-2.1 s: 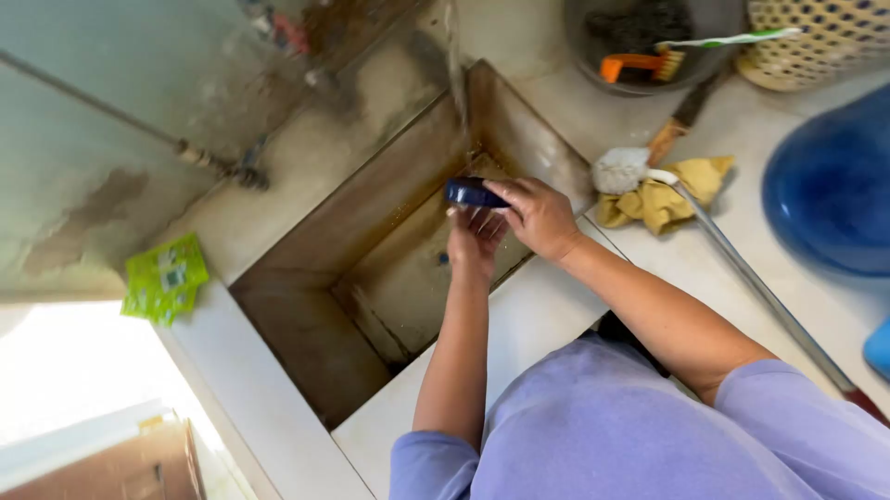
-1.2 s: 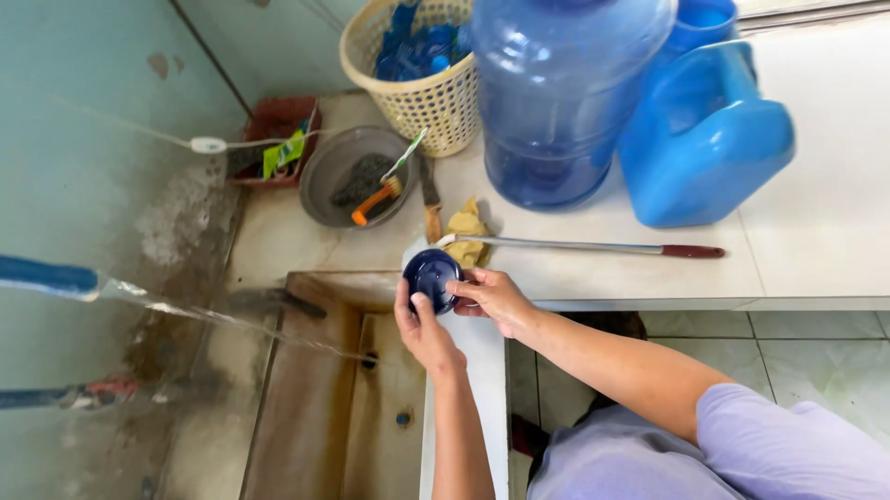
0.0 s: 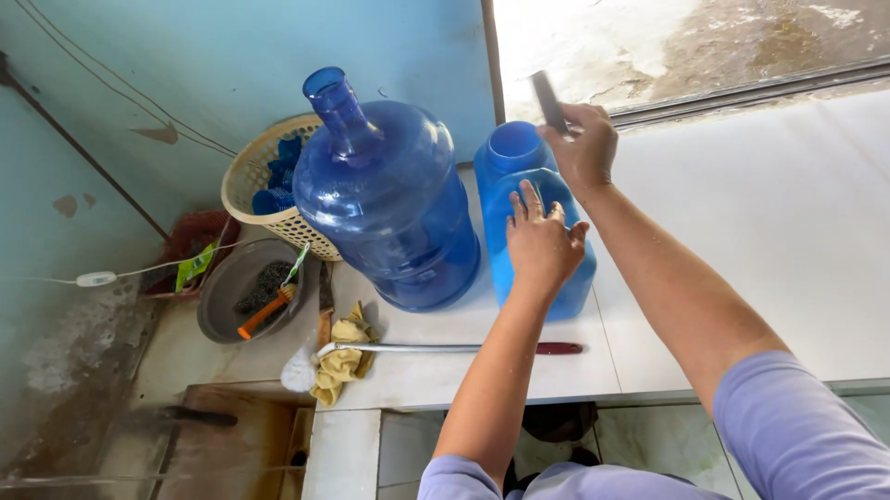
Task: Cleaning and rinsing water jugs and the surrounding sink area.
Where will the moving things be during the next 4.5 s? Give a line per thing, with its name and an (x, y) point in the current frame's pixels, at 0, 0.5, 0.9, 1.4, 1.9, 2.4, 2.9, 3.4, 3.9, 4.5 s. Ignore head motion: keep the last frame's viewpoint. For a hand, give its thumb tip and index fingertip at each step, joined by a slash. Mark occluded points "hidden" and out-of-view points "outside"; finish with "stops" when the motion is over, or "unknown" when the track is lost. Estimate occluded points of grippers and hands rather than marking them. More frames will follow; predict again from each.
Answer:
dark blue screw cap: (548, 101) (505, 158) (511, 146) (514, 149) (514, 149) (514, 149) (514, 149) (514, 149) hidden hidden
blue jerrycan with handle: (531, 215) (531, 215) (531, 215) (518, 226) (677, 394) (680, 494) outside outside outside hidden
large round blue water jug: (385, 201) (385, 201) (385, 201) (391, 209) (530, 326) (575, 437) (640, 493) outside stops
left hand: (583, 223)/(550, 197) (598, 271)/(559, 239) (573, 266)/(560, 227) (395, 132)/(302, 107) (543, 249)/(512, 205) (599, 341)/(557, 299) (637, 384)/(583, 322) (721, 432)/(728, 383) (649, 377)/(640, 333) (489, 423)/(466, 396)
right hand: (542, 128)/(556, 108) (492, 187)/(488, 150) (494, 170)/(503, 143) (520, 256)/(542, 216) (665, 392)/(705, 366) (657, 455)/(675, 420) (688, 469)/(709, 452) (726, 431)/(749, 416) (668, 382)/(686, 360) (499, 416)/(491, 403)

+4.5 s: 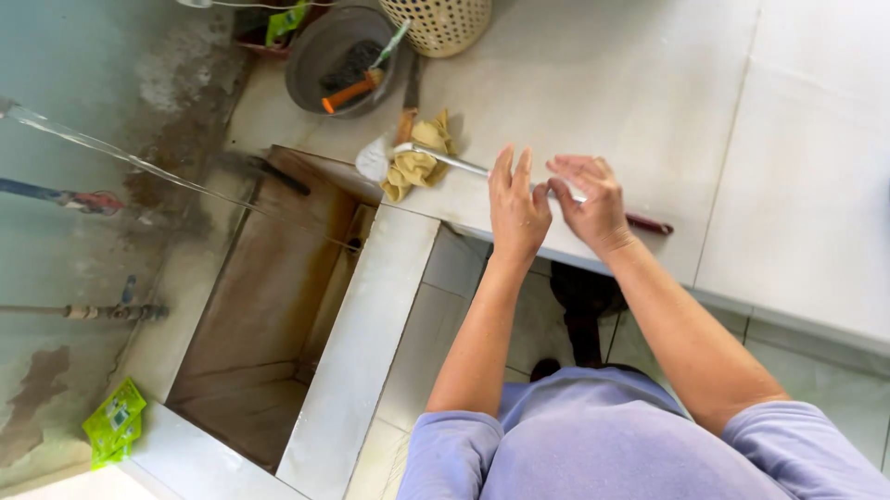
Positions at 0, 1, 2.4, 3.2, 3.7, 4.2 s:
long metal bottle brush with red grip: (480, 169) (428, 29) (525, 32) hidden hidden hidden
cream perforated basket: (438, 24) (438, 24) outside (534, 34) stops
yellow cloth: (419, 156) (419, 156) (371, 127) (480, 128) (471, 140) (467, 133)
knife with orange handle: (410, 104) (410, 104) (410, 104) (408, 113) (368, 109) (476, 73)
left hand: (541, 185)/(527, 148) (454, 145)/(433, 117) (395, 147)/(395, 117) (427, 134)/(412, 107) (362, 145)/(350, 119) (290, 114)/(276, 120)
right hand: (554, 179)/(551, 162) (487, 92)/(494, 95) (476, 24)/(457, 17) (486, 157)/(505, 105) (454, 153)/(456, 129) (453, 150)/(478, 114)

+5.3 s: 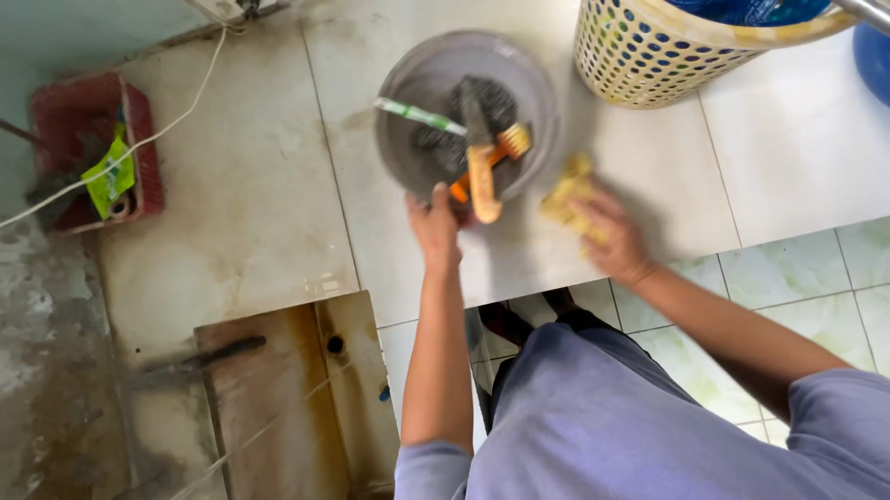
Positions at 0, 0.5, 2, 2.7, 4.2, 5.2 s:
yellow cloth: (573, 199) (422, 289) (327, 143) (344, 298) (293, 91) (197, 294)
gray basin with scouring pad: (469, 118) (523, 112) stops
left hand: (441, 184)/(430, 179) (382, 254)/(358, 235) (319, 172)/(314, 140) (339, 328)/(331, 300) (299, 118)/(293, 91) (231, 325)/(208, 301)
right hand: (587, 233)/(574, 197) (426, 280)/(389, 255) (334, 153)/(310, 135) (370, 313)/(334, 294) (315, 102)/(287, 86) (225, 294)/(195, 299)

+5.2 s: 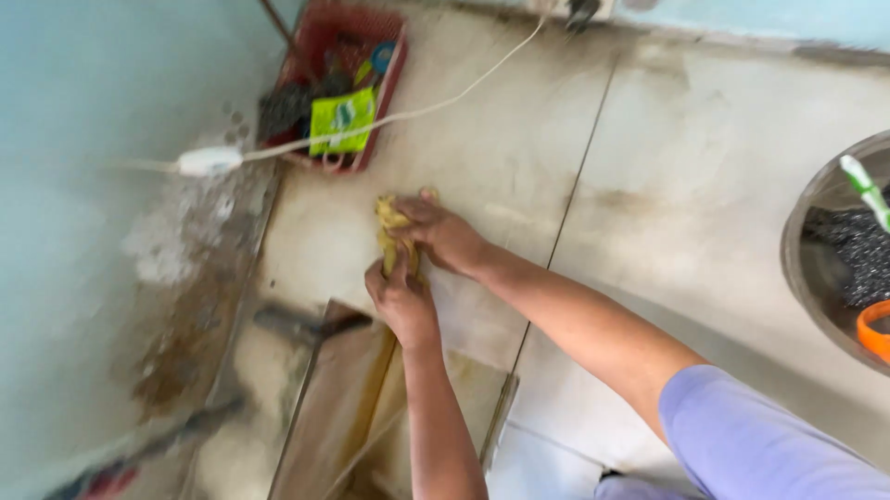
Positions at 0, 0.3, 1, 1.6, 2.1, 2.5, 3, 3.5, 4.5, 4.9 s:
yellow cloth: (398, 233) (412, 382) (464, 470) outside (649, 436) (695, 303) (757, 209) (775, 63) (658, 82) (549, 239)
yellow cloth: hidden hidden hidden hidden hidden hidden hidden (670, 238) (632, 216) (592, 242)
left hand: (410, 279)/(403, 245) (417, 413)/(405, 388) (451, 444)/(467, 431) outside (601, 441)/(569, 420) (682, 376)/(688, 342) (725, 161)/(732, 140) (713, 157)/(720, 118) (724, 250)/(692, 189) (671, 298)/(664, 256)
right hand: (418, 242)/(390, 233) (434, 393)/(402, 373) outside/(469, 499) outside (684, 397)/(699, 394) (692, 356)/(685, 314) (814, 156)/(792, 130) (748, 139)/(760, 74) (610, 86)/(619, 50) (547, 249)/(529, 226)

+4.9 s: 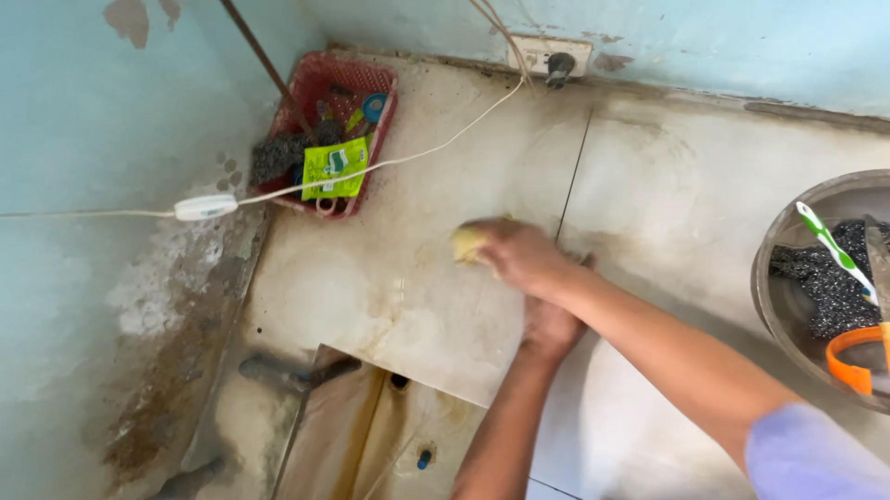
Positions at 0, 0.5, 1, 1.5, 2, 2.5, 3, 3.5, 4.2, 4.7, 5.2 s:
yellow cloth: (480, 242) (569, 273) (460, 148) (404, 201) (551, 365) (517, 310) (437, 286) (587, 403) (343, 278) (378, 300) (513, 365)
yellow cloth: (525, 243) (475, 277) hidden hidden hidden hidden hidden hidden hidden hidden hidden
left hand: (594, 290)/(585, 254) (507, 305)/(499, 271) (437, 190)/(432, 169) (399, 246)/(397, 235) (548, 402)/(539, 408) (500, 337)/(493, 325) (422, 316)/(417, 287) (567, 428)/(563, 398) (344, 306)/(328, 291) (389, 325)/(388, 317) (509, 382)/(501, 358)
right hand: (479, 250)/(462, 231) (548, 332)/(541, 284) (460, 179)/(450, 148) (410, 224)/(395, 209) (596, 386)/(565, 366) (539, 345)/(520, 312) (456, 305)/(441, 290) (613, 439)/(593, 408) (367, 301)/(353, 274) (404, 319)/(390, 308) (537, 373)/(522, 350)

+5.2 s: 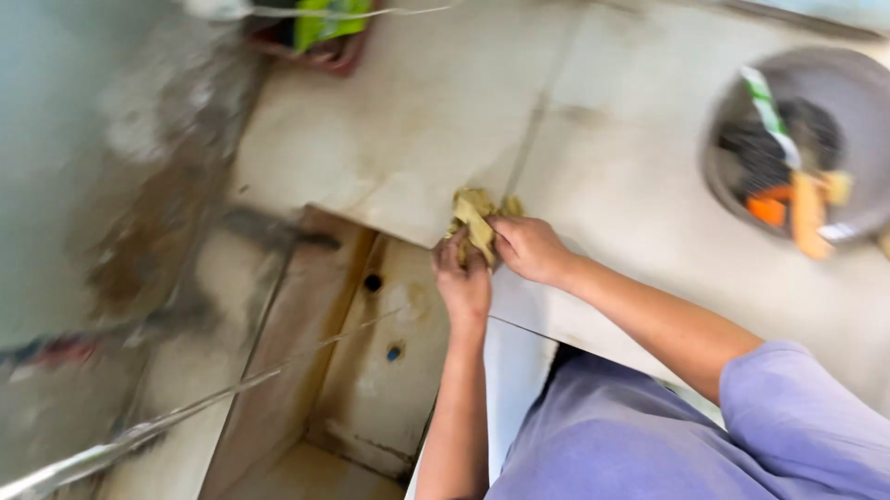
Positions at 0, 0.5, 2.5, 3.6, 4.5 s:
yellow cloth: (477, 222) (599, 172) (606, 174) (637, 179) (637, 179)
yellow cloth: hidden (536, 176) (547, 176) (578, 194) (578, 194)
orange scrub brush: (786, 199) outside (853, 69) (333, 231) (300, 241)
left hand: (472, 256)/(466, 233) (616, 219)/(606, 174) (618, 211)/(599, 179) (407, 355)/(392, 342) (378, 281)/(351, 259)
right hand: (500, 244)/(487, 224) (785, 132)/(782, 124) (868, 83)/(870, 78) (340, 214)/(339, 202) (323, 225)/(320, 213)

